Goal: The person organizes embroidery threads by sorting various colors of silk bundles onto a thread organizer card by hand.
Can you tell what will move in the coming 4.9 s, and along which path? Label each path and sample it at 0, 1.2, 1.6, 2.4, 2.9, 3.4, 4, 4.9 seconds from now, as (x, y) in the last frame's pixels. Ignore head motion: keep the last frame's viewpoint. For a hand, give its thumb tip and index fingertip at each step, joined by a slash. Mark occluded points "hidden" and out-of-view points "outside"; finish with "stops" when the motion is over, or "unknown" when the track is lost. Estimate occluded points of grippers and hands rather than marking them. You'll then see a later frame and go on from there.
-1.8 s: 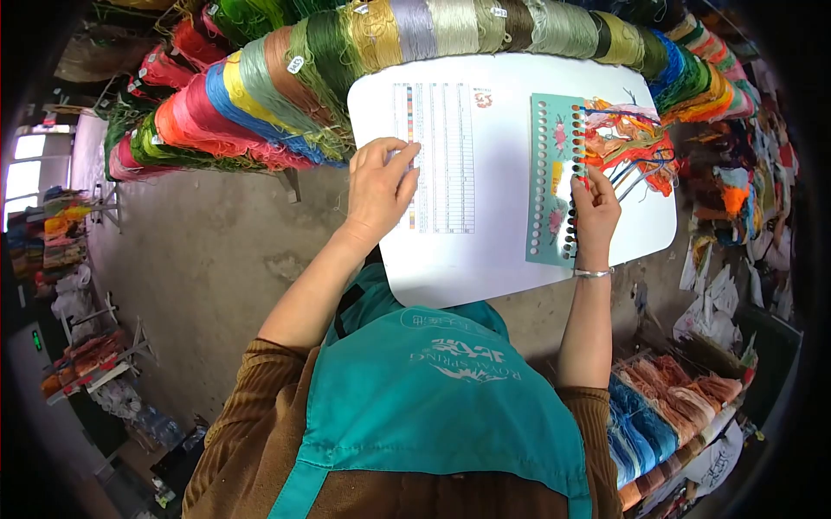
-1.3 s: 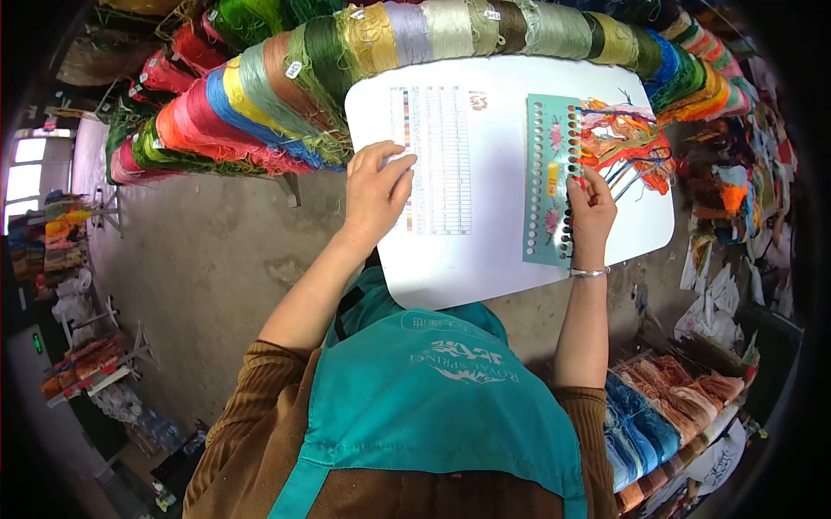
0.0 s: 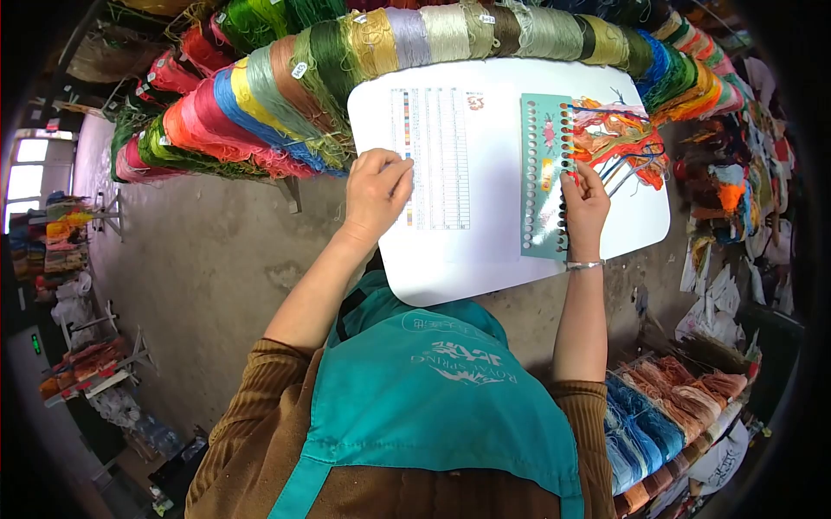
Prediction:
teal thread organizer card with threads: (547, 175) (544, 175) (546, 175) (527, 182) (462, 186) (468, 192) (476, 200) (476, 200)
printed color chart sheet: (435, 158) (435, 158) (435, 158) (438, 160) (431, 179) stops
left hand: (403, 176)/(408, 165) (404, 186)/(412, 167) (403, 187)/(415, 167) (400, 189)/(422, 166) (318, 135)/(325, 118) outside unknown
right hand: (563, 176)/(571, 160) (560, 177)/(567, 161) (566, 174)/(571, 158) (548, 180)/(549, 164) (492, 130)/(499, 119) (224, 10)/(228, 10) outside outside

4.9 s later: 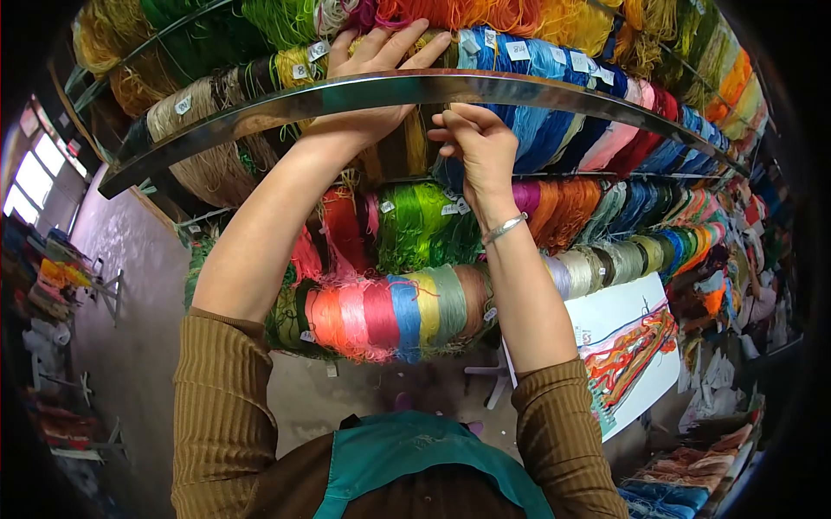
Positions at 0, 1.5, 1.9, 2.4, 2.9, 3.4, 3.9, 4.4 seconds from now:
olive-brown thread strand: (448, 114) (475, 161) (603, 448) (661, 437) (644, 434) (634, 382) (638, 382) (622, 386)
right hand: (451, 111)/(448, 108) (484, 195)/(487, 208) (665, 488)/(659, 494) (667, 447)/(666, 447) (653, 436)/(654, 434) (675, 376)/(673, 377) (580, 410)/(590, 371) (570, 391)/(568, 388)

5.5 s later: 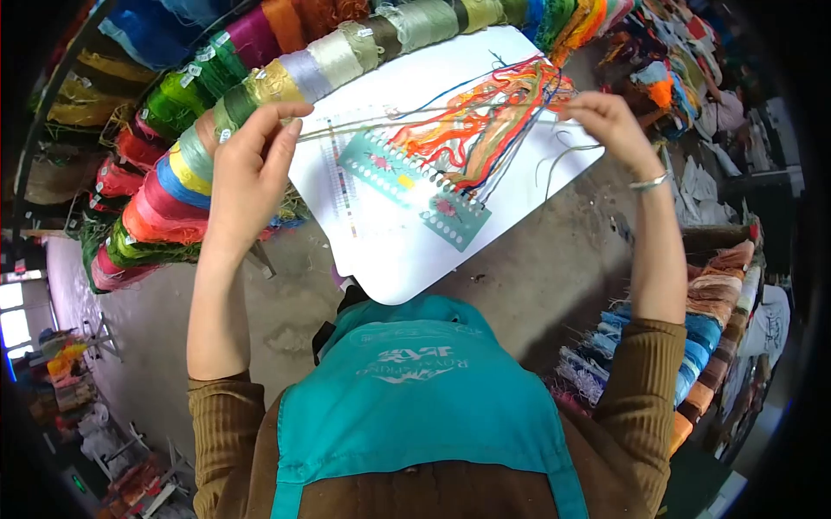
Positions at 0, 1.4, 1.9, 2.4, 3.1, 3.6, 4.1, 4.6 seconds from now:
teal thread organizer card with threads: (413, 187) (404, 190) (403, 194) (405, 193) (410, 191) (411, 195) (401, 189) (437, 152)
olive-brown thread strand: (428, 114) (461, 141) (462, 141) (466, 142) (458, 155) (282, 203) (312, 177) (326, 148)
printed color chart sheet: (361, 184) (361, 184) (361, 184) (361, 184) (361, 184) (361, 184) (347, 179) (360, 167)
left hand: (297, 129)/(304, 117) (335, 172)/(326, 162) (341, 164)/(344, 156) (339, 158)/(346, 160) (354, 155)/(362, 162) (206, 248)/(207, 270) (325, 243)/(324, 217) (346, 245)/(346, 211)
right hand: (571, 116)/(563, 120) (356, 152)/(358, 152) (353, 146)/(354, 143) (351, 153)/(352, 149) (344, 148)/(346, 139) (356, 146)/(352, 149) (393, 175)/(397, 133) (445, 149)/(444, 136)

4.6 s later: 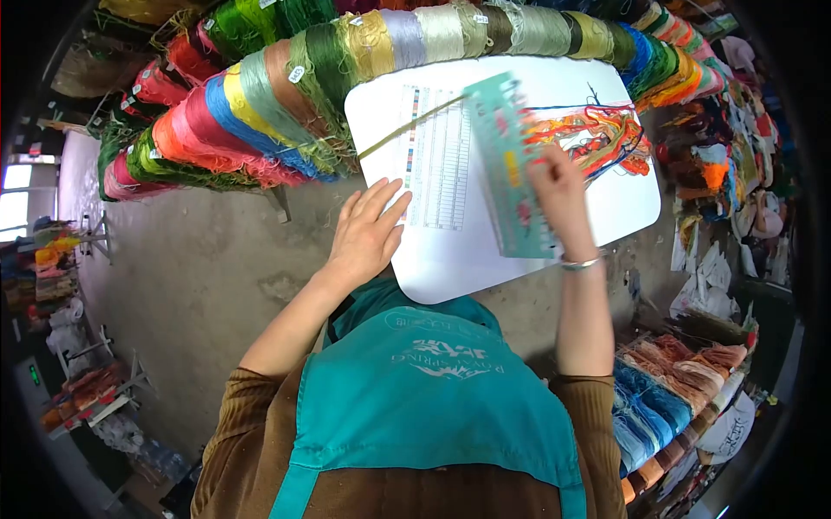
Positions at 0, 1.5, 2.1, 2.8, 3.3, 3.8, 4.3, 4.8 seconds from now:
teal thread organizer card with threads: (512, 166) (525, 160) (525, 161) (527, 163) (526, 164) (511, 175) (475, 156) (468, 157)
olive-brown thread strand: (409, 125) (511, 82) (506, 81) (506, 81) (507, 84) (530, 86) (516, 82) (505, 80)
printed color chart sheet: (439, 158) (429, 156) (429, 156) (429, 156) (429, 156) (426, 162) (415, 135) (415, 135)
left hand: (395, 231)/(407, 197) (404, 199)/(408, 172) (404, 199)/(409, 167) (404, 198)/(408, 168) (402, 203)/(407, 173) (398, 204)/(406, 174) (279, 178)/(281, 150) (157, 61)/(163, 39)
right hand: (528, 171)/(529, 157) (543, 162)/(552, 148) (546, 162)/(551, 150) (546, 163)/(551, 151) (546, 164)/(551, 152) (532, 174)/(535, 160) (443, 138)/(443, 135) (179, 62)/(182, 62)

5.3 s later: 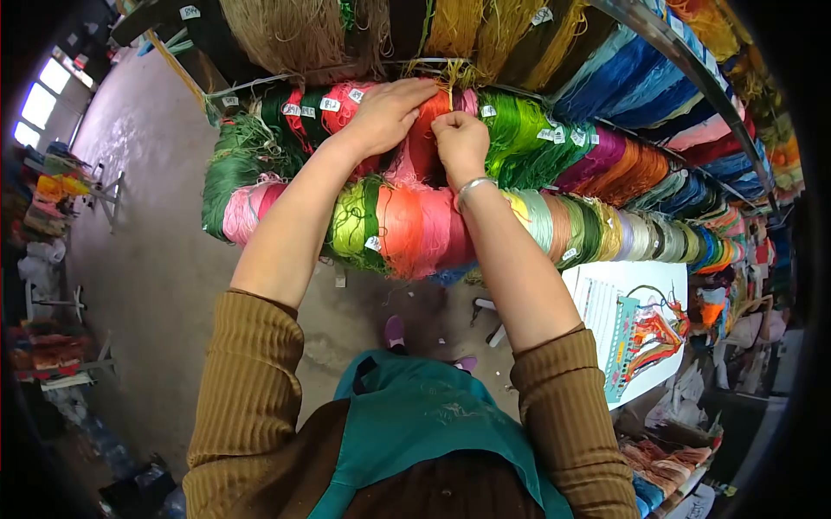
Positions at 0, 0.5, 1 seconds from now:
right hand: (433, 123)/(436, 124) (452, 128)/(451, 126) (449, 133)/(448, 131)

